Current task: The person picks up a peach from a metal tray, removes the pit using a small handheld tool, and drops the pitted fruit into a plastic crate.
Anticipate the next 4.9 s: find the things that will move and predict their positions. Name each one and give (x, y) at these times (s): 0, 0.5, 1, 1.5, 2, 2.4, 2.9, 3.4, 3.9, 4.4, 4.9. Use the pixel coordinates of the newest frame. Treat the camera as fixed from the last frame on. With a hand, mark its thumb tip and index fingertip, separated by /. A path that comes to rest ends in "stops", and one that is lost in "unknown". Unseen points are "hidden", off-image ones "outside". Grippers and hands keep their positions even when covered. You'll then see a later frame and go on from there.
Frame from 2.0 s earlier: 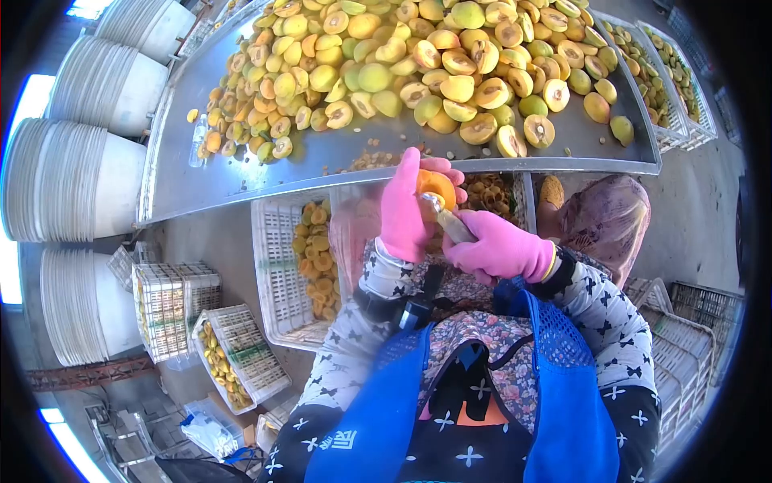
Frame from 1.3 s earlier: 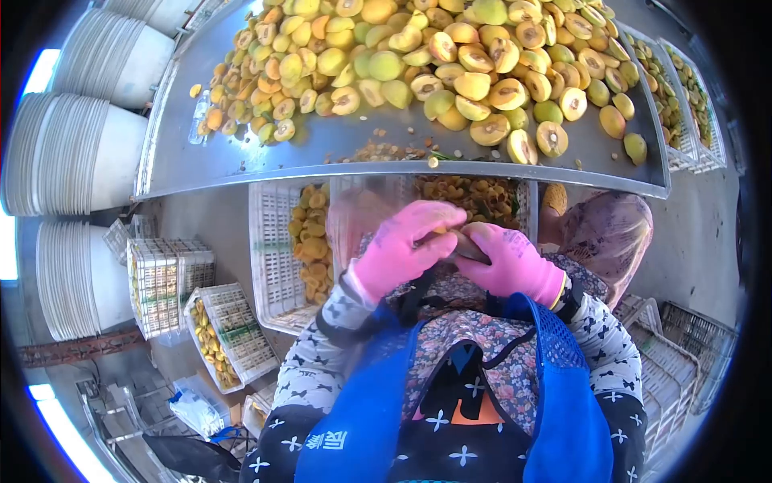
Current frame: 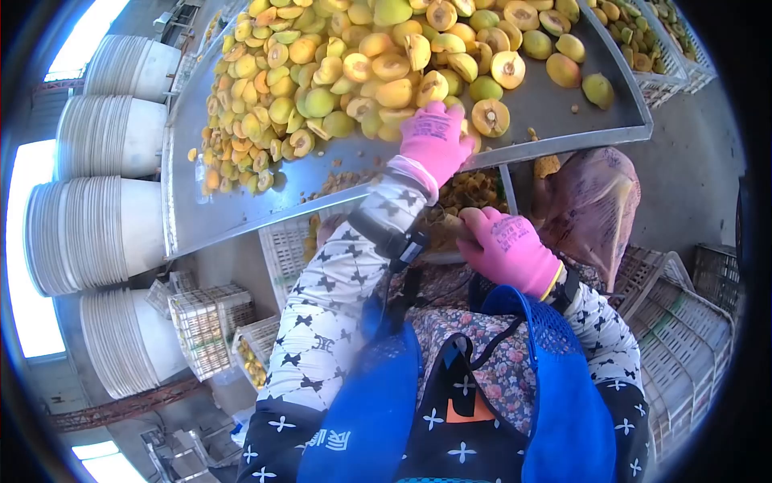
metal pitting tool with wooden handle: (451, 222) (493, 176) (411, 174) (386, 230) (397, 217) (396, 231) (377, 244) (441, 257) (491, 208) (411, 199) (409, 207)
yellow peach half: (468, 136) (437, 139) (384, 210) (343, 206) (351, 216) (348, 216) (356, 215) (272, 273) hidden hidden hidden
yellow peach half: (388, 152) (388, 152) (388, 152) (388, 152) (388, 152) (388, 152) (388, 152) (388, 152) (421, 143) (332, 183) (349, 218)
left hand: (469, 139)/(456, 115) (438, 136)/(431, 110) (371, 197)/(379, 176) (315, 194)/(320, 167) (326, 204)/(329, 174) (342, 203)/(336, 179) (313, 181)/(366, 186) (266, 227)/(270, 214) (439, 147)/(417, 143) (366, 170)/(350, 133) (352, 190)/(365, 165)
right hand: (466, 241)/(465, 222) (479, 203)/(487, 177) (396, 202)/(411, 192) (388, 256)/(380, 228) (401, 237)/(402, 209) (396, 251)/(401, 235) (372, 282)/(379, 279) (450, 277)/(465, 256) (495, 228)/(501, 206) (407, 227)/(410, 183) (419, 229)/(419, 208)

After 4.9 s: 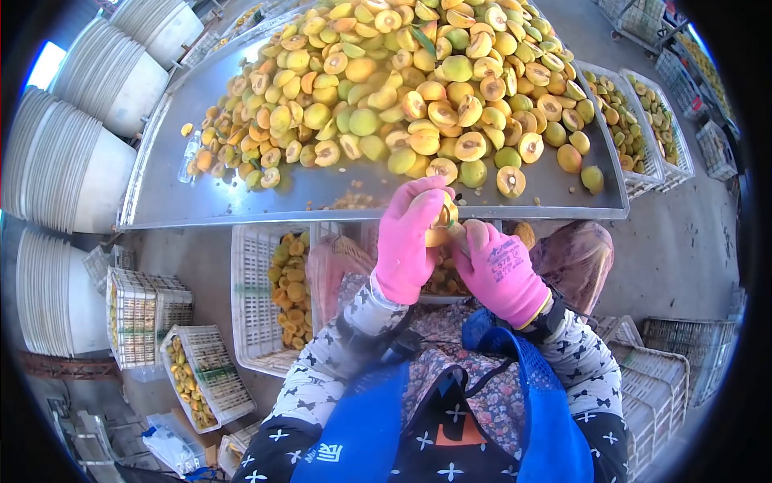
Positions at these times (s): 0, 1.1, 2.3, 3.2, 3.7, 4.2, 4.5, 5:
metal pitting tool with wooden handle: (456, 231) (451, 258) (499, 242) (433, 256) (464, 277) (474, 251) (445, 214) (435, 244)
yellow peach half: (442, 170) (442, 170) (421, 173) (426, 220) (306, 240) hidden hidden hidden
yellow peach half: (402, 161) (402, 161) (402, 161) (402, 161) (402, 161) (396, 159) (421, 196) (428, 209)
left hand: (432, 198)/(440, 184) (431, 176)/(458, 207) (436, 167)/(435, 155) (413, 190)/(430, 192) (320, 222)/(315, 202) (402, 156)/(397, 142) (436, 206)/(424, 170) (410, 189)/(428, 185)
right hand: (458, 252)/(465, 233) (449, 291)/(446, 291) (501, 258)/(504, 235) (417, 285)/(429, 272) (467, 292)/(474, 275) (477, 270)/(485, 255) (446, 233)/(456, 215) (427, 265)/(435, 248)

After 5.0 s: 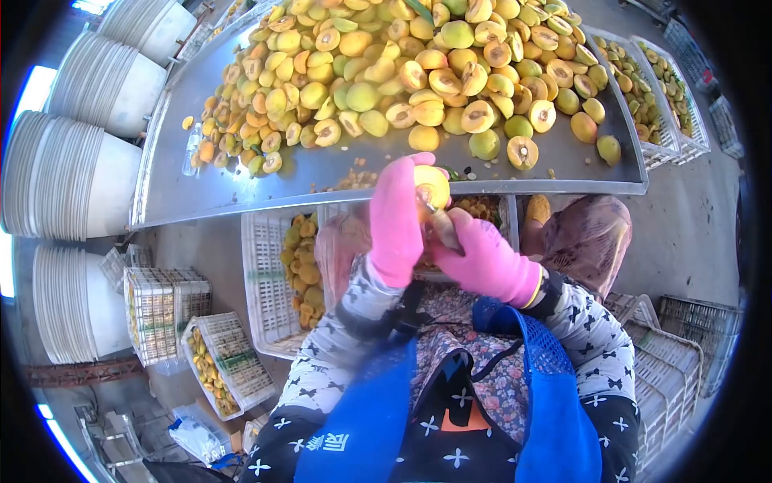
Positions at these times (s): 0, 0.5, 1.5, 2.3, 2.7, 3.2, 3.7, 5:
metal pitting tool with wooden handle: (442, 226) (435, 237) (478, 198) (444, 232) (478, 247) (492, 201) (457, 191) (438, 204)
yellow peach half: (423, 138) (423, 138) (403, 153) (432, 193) (294, 231) hidden hidden hidden
yellow peach half: (428, 112) (428, 112) (428, 112) (428, 112) (428, 112) (448, 123) (440, 178) (398, 190)
left hand: (409, 168)/(429, 162) (397, 162)/(430, 171) (394, 128)/(422, 129) (424, 156)/(444, 159) (302, 191)/(304, 171) (459, 135)/(437, 125) (443, 162)/(438, 148) (387, 176)/(401, 147)
right hand: (434, 248)/(441, 230) (434, 272)/(429, 272) (475, 217)/(483, 192) (436, 271)/(438, 263) (481, 266)/(489, 251) (492, 224)/(495, 201) (466, 211)/(469, 182) (444, 216)/(446, 193)

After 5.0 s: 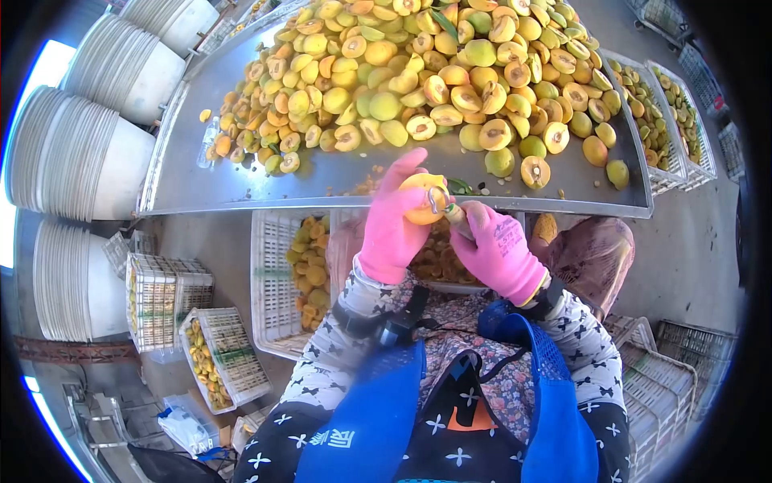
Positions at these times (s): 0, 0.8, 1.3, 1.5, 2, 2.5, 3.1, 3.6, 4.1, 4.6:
metal pitting tool with wooden handle: (455, 215) (444, 241) (452, 236) (456, 241) (444, 270) (486, 239) (475, 236) (495, 238) (478, 208) (477, 219)
yellow peach half: (423, 198) (443, 206) (446, 201) (442, 209) (435, 214) hidden hidden hidden hidden hidden
greenish-yellow peach half: (393, 133) (393, 133) (393, 133) (393, 133) (393, 133) (393, 133) (401, 139) (410, 146) (454, 194) (459, 204)
left hand: (409, 185)/(424, 158) (433, 176)/(445, 176) (435, 167)/(457, 186) (445, 177)/(460, 191) (430, 172)/(458, 196) (373, 150)/(370, 133) (422, 154)/(402, 126) (426, 149)/(422, 134) (434, 175)/(452, 157) (453, 183)/(448, 168)
right hand: (459, 228)/(463, 205) (437, 260)/(439, 249) (444, 260)/(445, 258) (454, 271)/(453, 270) (445, 301)/(441, 297) (487, 254)/(496, 241) (473, 255)/(481, 241) (489, 259)/(494, 240) (475, 226)/(480, 196) (474, 241)/(483, 222)

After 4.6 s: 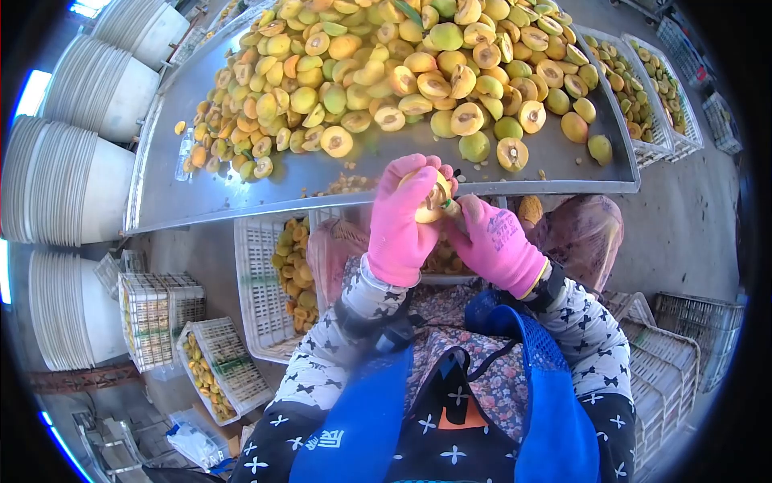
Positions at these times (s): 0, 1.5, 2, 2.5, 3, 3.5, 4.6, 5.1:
metal pitting tool with wooden handle: (452, 209) (448, 251) (459, 241) (457, 244) (421, 188) (436, 199) (482, 214) (464, 185)
greenish-yellow peach half: (428, 196) (434, 217) hidden hidden hidden hidden hidden hidden
yellow peach half: (337, 141) (337, 141) (337, 141) (335, 138) (389, 163) (415, 180) hidden hidden
yellow peach half: (415, 105) (415, 105) (415, 105) (415, 105) (415, 105) (415, 105) (415, 105) (393, 125)
left hand: (420, 174)/(414, 159) (415, 161)/(454, 196) (289, 212)/(288, 201) (354, 145)/(337, 131) (372, 141)/(392, 127) (408, 152)/(417, 139) (372, 116)/(357, 107) (393, 129)/(395, 110)
right hand: (451, 232)/(458, 211) (444, 286)/(444, 284) (457, 263)/(465, 261) (452, 263)/(458, 260) (422, 209)/(427, 184) (433, 221)/(444, 203) (482, 227)/(495, 217) (459, 208)/(468, 176)

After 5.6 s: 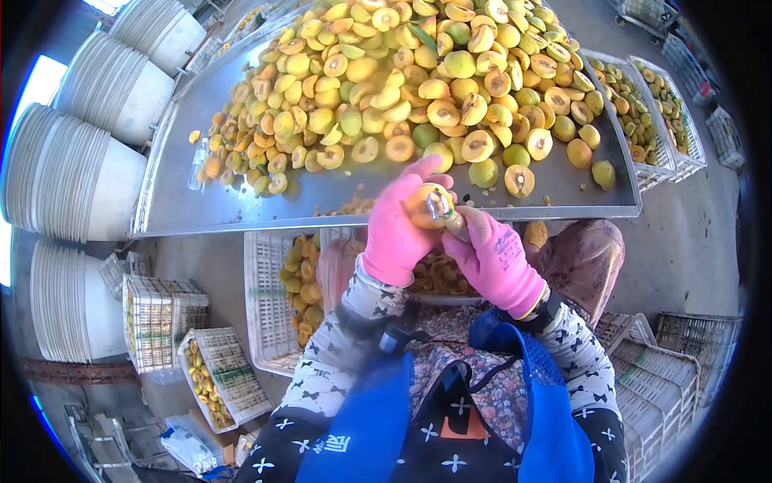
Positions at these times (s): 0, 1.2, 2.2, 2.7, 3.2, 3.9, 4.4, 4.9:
metal pitting tool with wooden handle: (452, 220) (450, 240) (455, 275) (486, 235) (482, 237) (472, 185) (443, 222) (435, 252)
yellow peach half: (428, 205) (443, 217) (448, 245) hidden hidden hidden hidden hidden
yellow peach half: (364, 150) (364, 150) (364, 150) (364, 150) (383, 159) (408, 203) (425, 211) (422, 224)
left hand: (413, 183)/(426, 164) (440, 194)/(443, 181) (456, 210)/(454, 231) (305, 190)/(311, 187) (389, 155)/(381, 150) (404, 195)/(403, 169) (409, 190)/(415, 174) (422, 204)/(421, 193)
right hand: (447, 241)/(454, 211) (440, 265)/(453, 250) (450, 303)/(443, 304) (482, 248)/(490, 238) (486, 257)/(486, 236) (455, 207)/(467, 183) (447, 244)/(455, 229) (433, 275)/(441, 255)

